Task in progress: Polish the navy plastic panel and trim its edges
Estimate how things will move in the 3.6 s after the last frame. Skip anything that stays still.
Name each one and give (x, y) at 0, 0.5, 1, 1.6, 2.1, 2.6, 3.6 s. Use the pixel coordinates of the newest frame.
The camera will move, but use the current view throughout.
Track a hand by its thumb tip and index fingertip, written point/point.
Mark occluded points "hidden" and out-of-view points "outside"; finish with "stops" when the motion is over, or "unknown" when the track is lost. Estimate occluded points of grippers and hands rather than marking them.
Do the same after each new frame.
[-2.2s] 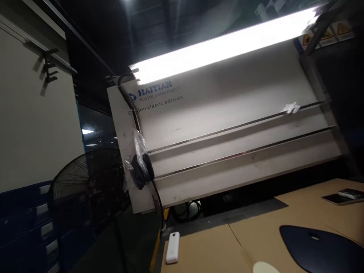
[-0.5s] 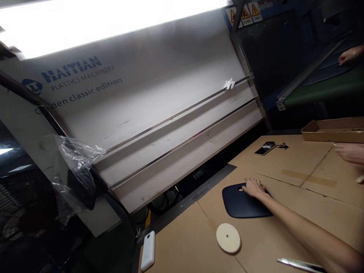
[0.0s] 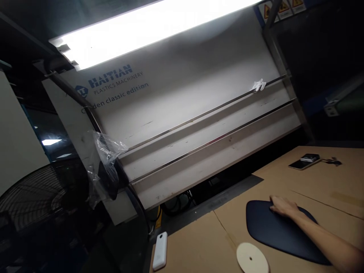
navy plastic panel with a hole: (282, 230) outside outside outside outside outside outside
round cream polishing pad: (252, 259) (253, 264) (255, 268) (258, 268) (254, 267) (259, 269) outside
right hand: (273, 207)/(270, 204) (238, 262)/(225, 251) outside/(243, 256) outside/(253, 256) outside/(248, 272) (249, 268)/(249, 270) outside

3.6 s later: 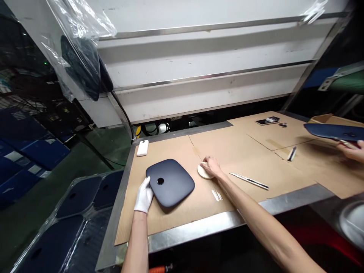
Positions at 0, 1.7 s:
round cream polishing pad: (206, 171) (209, 183)
left hand: (150, 177)/(152, 173) (145, 185)/(150, 180)
right hand: (202, 164)/(202, 163) (209, 175)/(207, 172)

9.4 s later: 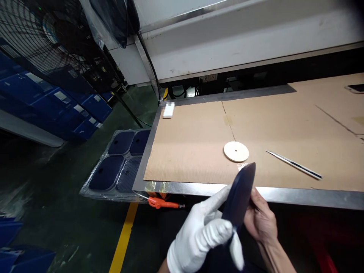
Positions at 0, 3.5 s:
navy plastic panel with a hole: (239, 203) (212, 244)
left hand: (226, 224)/(235, 189) (198, 162)/(196, 182)
right hand: (251, 188)/(245, 182) (241, 268)/(226, 264)

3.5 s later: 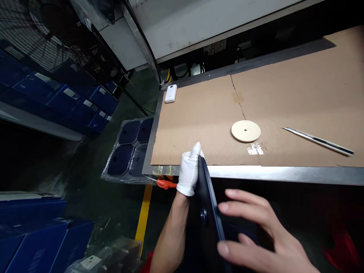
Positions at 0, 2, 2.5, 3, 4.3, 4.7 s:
navy plastic panel with a hole: (209, 220) (194, 216) (217, 197) (232, 183) (204, 148) (204, 143)
round cream polishing pad: (246, 130) (246, 130) (246, 130) (246, 130) (232, 132) (222, 140)
left hand: (198, 143)/(197, 164) (184, 144)/(188, 164) unknown
right hand: (237, 241)/(220, 237) (219, 205)/(189, 199) unknown

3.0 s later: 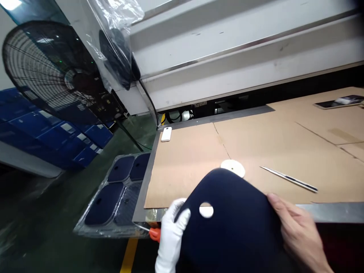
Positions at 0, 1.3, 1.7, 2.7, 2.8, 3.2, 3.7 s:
navy plastic panel with a hole: (233, 227) (202, 187) (202, 182) (203, 182) (205, 181) stops
round cream polishing pad: (233, 168) (226, 171) (218, 179) (208, 165) (216, 161) (218, 169) (216, 182)
left hand: (185, 201)/(189, 197) (175, 175)/(182, 178) (185, 175)/(181, 168) (188, 175)/(182, 166) (188, 175)/(182, 167) (188, 176)/(182, 168) (190, 177)/(184, 169)
right hand: (270, 203)/(259, 200) (222, 168)/(220, 160) (215, 173)/(214, 165) (203, 165)/(190, 153) (207, 164)/(195, 151) (207, 168)/(194, 155) (206, 174)/(192, 162)

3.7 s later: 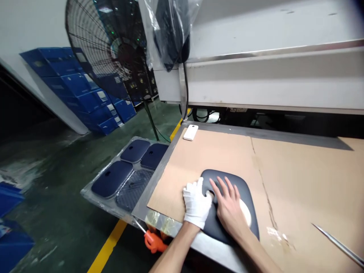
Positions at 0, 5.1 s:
navy plastic panel with a hole: (226, 206) (60, 268)
round cream polishing pad: (241, 214) (268, 190)
left hand: (207, 192)/(201, 179) outside

